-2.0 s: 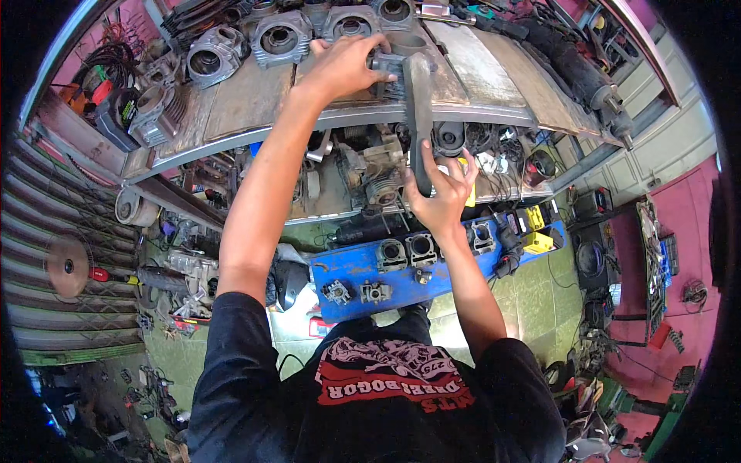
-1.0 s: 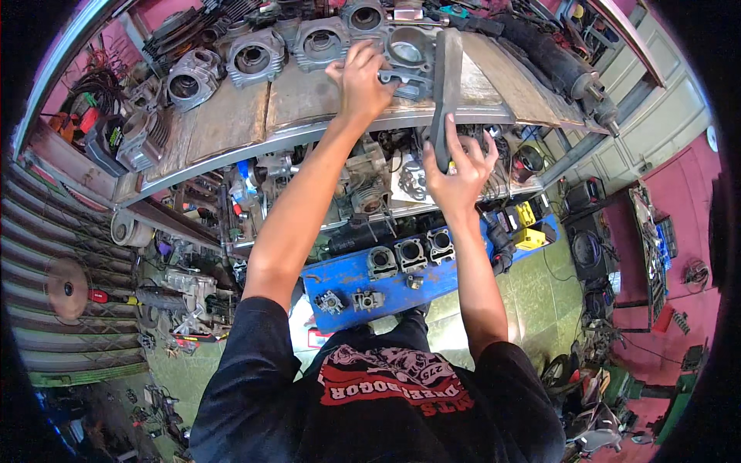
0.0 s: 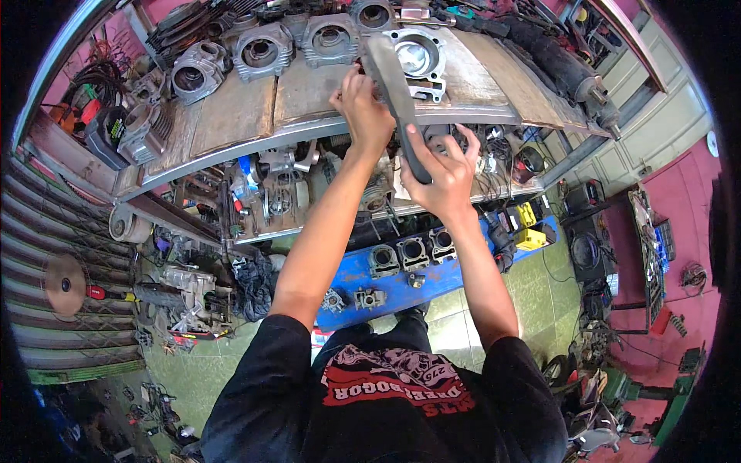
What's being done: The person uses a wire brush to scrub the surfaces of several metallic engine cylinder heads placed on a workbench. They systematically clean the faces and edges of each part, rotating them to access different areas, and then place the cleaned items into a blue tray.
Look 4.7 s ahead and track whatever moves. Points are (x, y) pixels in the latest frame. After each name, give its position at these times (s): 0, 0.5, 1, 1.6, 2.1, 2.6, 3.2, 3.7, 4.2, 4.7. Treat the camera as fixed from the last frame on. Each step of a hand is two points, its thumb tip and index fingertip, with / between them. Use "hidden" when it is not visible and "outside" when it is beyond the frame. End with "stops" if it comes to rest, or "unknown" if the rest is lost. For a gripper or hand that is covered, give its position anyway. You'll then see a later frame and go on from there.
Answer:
dark-handled wire brush: (399, 102) (411, 89) (421, 107) (421, 105) (482, 100) (456, 98) (448, 116) (398, 93) (413, 77) (406, 88)
right hand: (407, 160)/(408, 125) (437, 143)/(424, 106) (453, 160)/(439, 127) (451, 153)/(437, 122) (468, 146)/(486, 119) (432, 122)/(456, 102) (416, 165)/(443, 131) (411, 146)/(406, 107) (415, 135)/(420, 95) (408, 150)/(414, 113)

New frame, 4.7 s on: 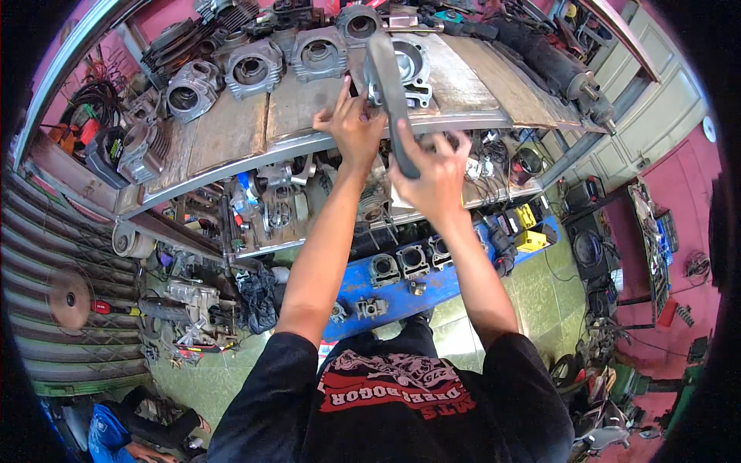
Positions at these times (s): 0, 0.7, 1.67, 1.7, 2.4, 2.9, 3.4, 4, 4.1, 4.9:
dark-handled wire brush: (393, 98) (410, 86) (406, 113) (409, 108) (429, 117) (438, 128) (434, 124) (435, 137) (436, 140) (433, 133)
left hand: (383, 108)/(371, 93) (386, 106)/(374, 93) (384, 109)/(369, 96) (384, 110)/(368, 96) (385, 110)/(368, 94) (386, 112)/(370, 95) (386, 110)/(364, 96) (381, 112)/(363, 103) (385, 116)/(367, 109) (372, 108)/(365, 100)
right hand: (398, 160)/(401, 123) (404, 143)/(412, 103) (403, 167)/(412, 129) (404, 168)/(413, 129) (412, 165)/(429, 131) (418, 176)/(439, 144) (409, 173)/(430, 140) (410, 185)/(431, 156) (410, 187)/(433, 159) (404, 181)/(425, 152)

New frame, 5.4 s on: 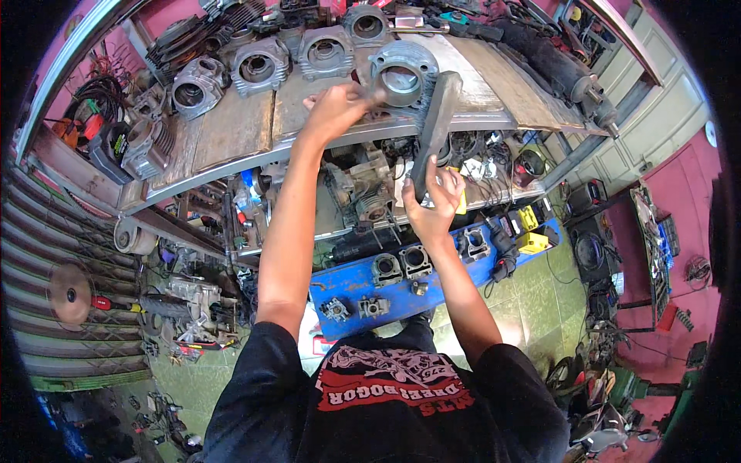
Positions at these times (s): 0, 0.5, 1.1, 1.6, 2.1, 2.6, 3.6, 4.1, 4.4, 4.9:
dark-handled wire brush: (435, 133) (437, 132) (458, 132) (456, 117) (445, 115) (406, 75) (409, 113) (406, 94) (410, 111) (425, 100)
finned metal engine cylinder block: (403, 76) (403, 76) (416, 63) (418, 63) (414, 68) (420, 70) (422, 72) (423, 72) (423, 71) (415, 70)
left hand: (384, 98)/(362, 96) (410, 77)/(395, 40) (422, 70)/(412, 22) (424, 84)/(405, 27) (410, 86)/(392, 39) (400, 87)/(381, 45) (397, 93)/(386, 49) (394, 91)/(385, 49) (397, 91)/(384, 48) (401, 88)/(384, 45)
right hand: (409, 182)/(432, 151) (410, 180)/(431, 153) (434, 180)/(457, 152) (435, 165)/(456, 134) (428, 164)/(445, 132) (401, 131)/(408, 89) (408, 168)/(413, 129) (404, 148)/(408, 110) (405, 166)/(413, 128) (414, 156)/(427, 118)

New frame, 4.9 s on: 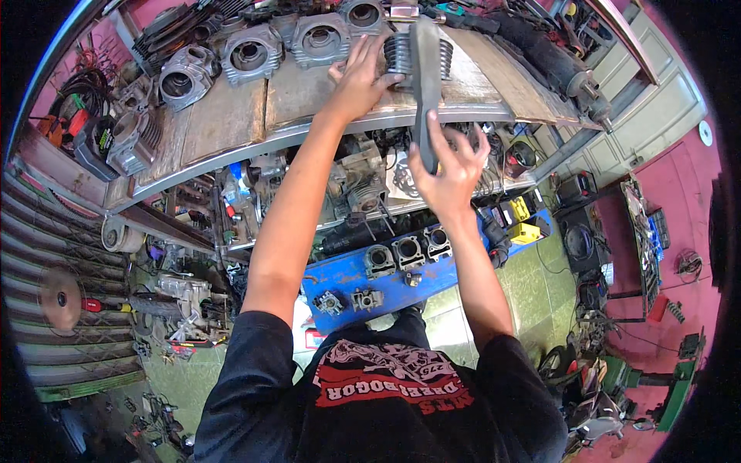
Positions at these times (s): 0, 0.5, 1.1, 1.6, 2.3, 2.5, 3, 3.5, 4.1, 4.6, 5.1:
dark-handled wire brush: (427, 90) (443, 88) (455, 112) (468, 121) (448, 100) (442, 93) (461, 94) (459, 103) (458, 104) (462, 112) (460, 113)
finned metal engine cylinder block: (415, 60) (416, 62) (417, 64) (418, 63) (414, 62) (413, 63) (416, 64) (418, 68) (419, 72) (425, 75) (421, 69)
left hand: (399, 78)/(384, 34) (403, 78)/(384, 35) (402, 79)/(383, 36) (402, 77)/(379, 35) (402, 78)/(381, 35) (401, 79)/(381, 34) (402, 79)/(379, 35) (403, 85)/(383, 39) (402, 92)/(408, 37) (398, 88)/(419, 47) (396, 89)/(414, 53)
right hand: (415, 147)/(430, 109) (428, 138)/(446, 102) (436, 159)/(458, 130) (457, 151)/(474, 130) (425, 152)/(447, 118) (424, 145)/(444, 110) (438, 136)/(464, 106) (432, 147)/(458, 116) (431, 151)/(456, 118) (437, 156)/(462, 124) (437, 157)/(460, 128)

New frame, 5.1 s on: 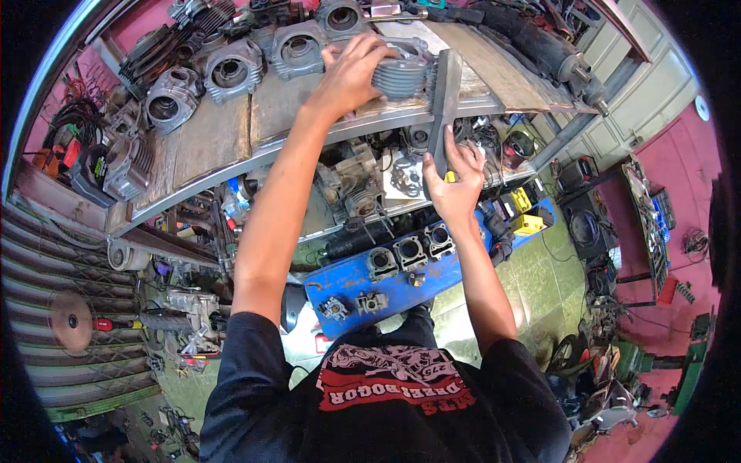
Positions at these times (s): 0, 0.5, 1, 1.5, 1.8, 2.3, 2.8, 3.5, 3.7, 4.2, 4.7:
dark-handled wire brush: (445, 110) (446, 112) (446, 113) (437, 94) (407, 81) (380, 108) (399, 89) (383, 108) (403, 86) (417, 81) (405, 76)
left hand: (378, 91)/(393, 53) (402, 103)/(360, 56) (400, 98)/(367, 51) (399, 108)/(372, 40) (384, 103)/(374, 39) (386, 104)/(376, 47) (392, 105)/(378, 42) (385, 100)/(371, 42) stops
right hand: (425, 158)/(445, 125) (425, 158)/(446, 125) (425, 157)/(446, 126) (424, 144)/(442, 108) (393, 135)/(407, 95) (376, 172)/(381, 131) (391, 144)/(401, 104) (380, 169)/(387, 127) (392, 139)/(403, 100) (404, 130)/(417, 92) (393, 128)/(405, 90)

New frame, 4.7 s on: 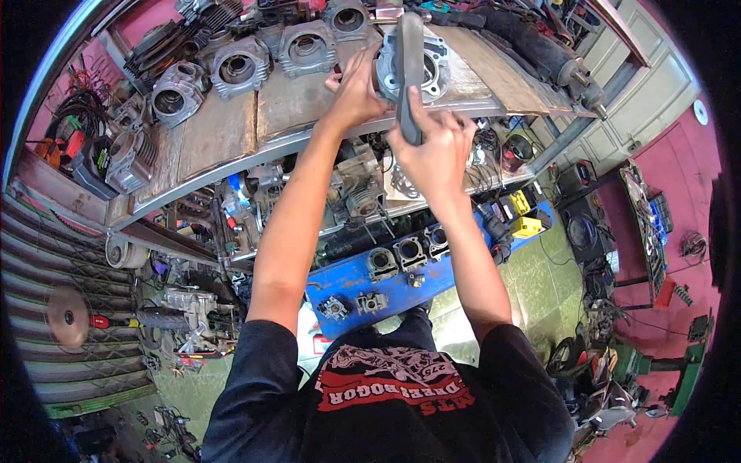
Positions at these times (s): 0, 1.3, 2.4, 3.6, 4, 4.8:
dark-handled wire brush: (411, 76) (437, 113) (427, 84) (450, 93) (441, 97) (441, 97)
left hand: (392, 103)/(378, 41) (402, 106)/(372, 43) (398, 109)/(377, 41) (398, 107)/(370, 45) (398, 107)/(371, 43) (382, 87)/(366, 52)
right hand: (398, 127)/(411, 89) (421, 158)/(440, 125) (410, 132)/(426, 99) (441, 72)/(453, 57) (445, 72)/(449, 61) (417, 47)/(423, 42)

